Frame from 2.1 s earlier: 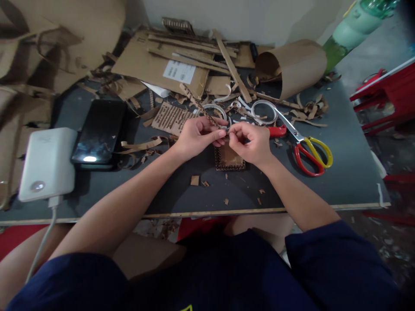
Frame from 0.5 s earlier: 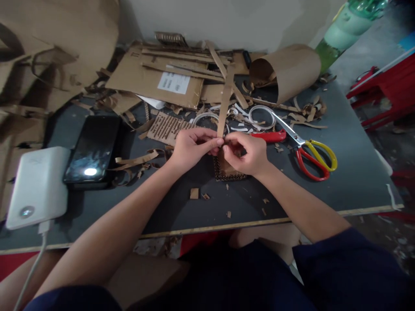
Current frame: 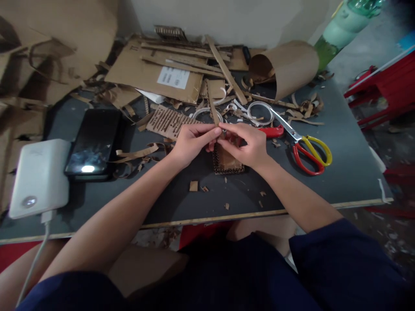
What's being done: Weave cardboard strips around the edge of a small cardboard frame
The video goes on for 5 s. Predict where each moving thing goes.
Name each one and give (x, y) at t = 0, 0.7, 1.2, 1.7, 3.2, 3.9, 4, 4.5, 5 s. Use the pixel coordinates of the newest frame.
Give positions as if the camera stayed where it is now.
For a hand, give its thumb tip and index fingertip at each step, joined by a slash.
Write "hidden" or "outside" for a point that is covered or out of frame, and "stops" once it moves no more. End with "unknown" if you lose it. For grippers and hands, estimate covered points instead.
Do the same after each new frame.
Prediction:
narrow corrugated cardboard strip: (214, 111) (199, 109) (204, 114) (211, 122) (209, 124) (236, 113) (237, 114) (234, 113) (222, 111)
left hand: (226, 131)/(219, 141) (223, 134)/(214, 136) (225, 135)/(218, 139) (226, 142)/(216, 146) (223, 146)/(210, 150) (217, 138)/(219, 141) (215, 138)/(218, 140) (215, 137)/(219, 134) (219, 139)/(216, 132)
right hand: (220, 140)/(216, 128) (221, 142)/(218, 135) (223, 138)/(220, 139) (222, 143)/(222, 146) (217, 150)/(216, 141) (224, 134)/(220, 138) (223, 135)/(220, 139) (220, 143)/(224, 141) (222, 136)/(217, 136)

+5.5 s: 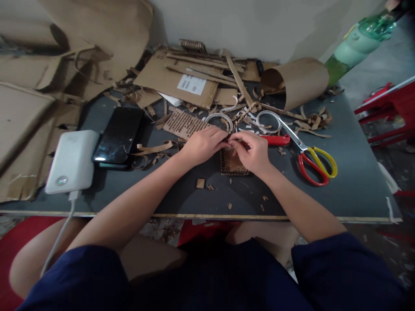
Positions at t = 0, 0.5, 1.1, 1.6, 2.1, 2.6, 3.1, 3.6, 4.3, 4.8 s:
narrow corrugated cardboard strip: (241, 119) (236, 112) (233, 118) (229, 121) (243, 117) (238, 112) (236, 112) (237, 115) (234, 114) (245, 111)
left hand: (230, 144)/(225, 140) (229, 141)/(227, 131) (214, 126)/(196, 92) (231, 141)/(228, 119) (227, 137)/(231, 133) stops
right hand: (230, 140)/(227, 143) (232, 138)/(230, 140) (235, 135)/(232, 136) (234, 136)/(230, 137) (232, 138)/(229, 141) (230, 139)/(231, 124) (231, 139)/(229, 130) (234, 136)/(230, 139) (230, 136)/(231, 126) (235, 136)/(230, 137)

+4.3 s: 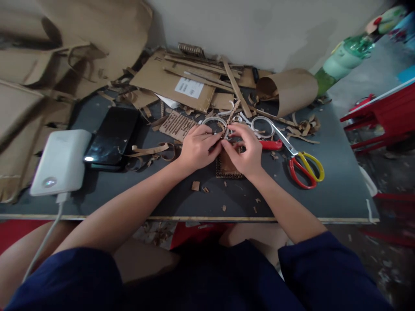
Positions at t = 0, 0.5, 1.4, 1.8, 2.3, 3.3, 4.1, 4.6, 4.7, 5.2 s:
narrow corrugated cardboard strip: (230, 118) (240, 116) (236, 121) (238, 122) (232, 118) (238, 124) (235, 124) (233, 120) (238, 123) (233, 127)
right hand: (225, 140)/(227, 129) (231, 139)/(225, 141) (230, 142)/(228, 146) (231, 143)/(230, 147) (229, 141)/(226, 139) (228, 146)/(227, 148) (230, 145)/(225, 147) (226, 145)/(224, 138) (227, 144)/(223, 143) (227, 146)/(224, 148)

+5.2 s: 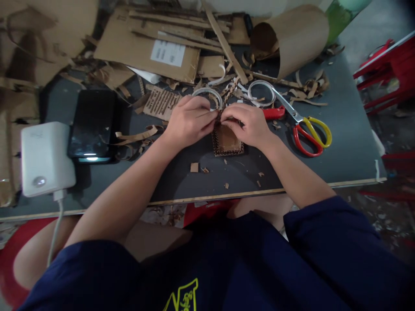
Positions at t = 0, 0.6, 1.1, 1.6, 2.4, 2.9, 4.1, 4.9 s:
narrow corrugated cardboard strip: (227, 96) (226, 99) (224, 105) (222, 99) (222, 87) (221, 99) (220, 103) (220, 111)
left hand: (214, 119)/(217, 119) (219, 123)/(219, 111) (217, 118)/(219, 118) (218, 120)/(220, 115) (216, 110)/(218, 105) (225, 121)/(225, 113) (218, 114)/(218, 112) (219, 116)/(216, 114)
right hand: (221, 120)/(219, 123) (223, 119)/(226, 121) (228, 118)/(231, 124) (220, 128)/(222, 102) (224, 112)/(221, 98) (229, 113)/(228, 119) (226, 113)/(218, 117) (223, 115)/(220, 122)

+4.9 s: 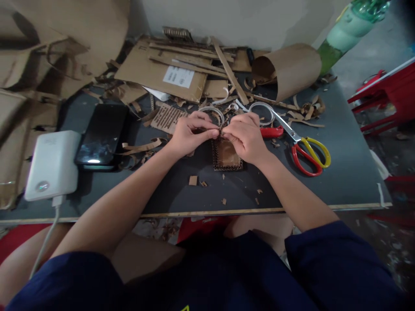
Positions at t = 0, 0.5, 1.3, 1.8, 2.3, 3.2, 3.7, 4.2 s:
narrow corrugated cardboard strip: (221, 130) (220, 142) (216, 126) (221, 128) (223, 124) (214, 120) stops
left hand: (220, 134)/(218, 132) (218, 140)/(215, 142) (214, 129)/(207, 128) (224, 135)/(218, 124) (218, 131)/(221, 123) (203, 122)/(222, 122) (223, 128)/(224, 132) (222, 125)/(223, 125)
right hand: (224, 133)/(221, 139) (229, 139)/(228, 149) (223, 134)/(219, 127) (225, 128)/(220, 129) (224, 130)/(220, 129) (229, 128)/(231, 126) (222, 133)/(223, 133) (229, 130)/(226, 130)

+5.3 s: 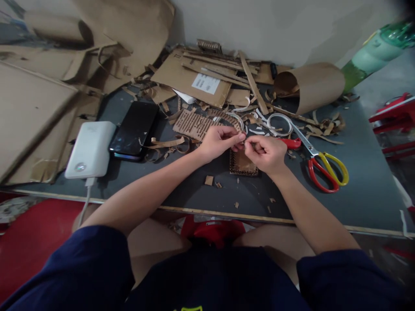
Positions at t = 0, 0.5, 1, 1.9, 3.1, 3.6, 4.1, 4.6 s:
narrow corrugated cardboard strip: (226, 124) (222, 126) (221, 125) (240, 144) (237, 145) (235, 142) (235, 140) (235, 137)
left hand: (250, 137)/(242, 142) (249, 138)/(243, 141) (249, 139)/(242, 141) (241, 146)/(244, 138) (250, 153)/(234, 144) (243, 141)/(242, 139) stops
right hand: (246, 143)/(245, 146) (248, 141)/(246, 145) (247, 143)/(245, 146) (249, 140)/(248, 146) (246, 139)/(244, 147) (246, 138)/(244, 133) (247, 136)/(241, 134) (249, 133)/(244, 131)

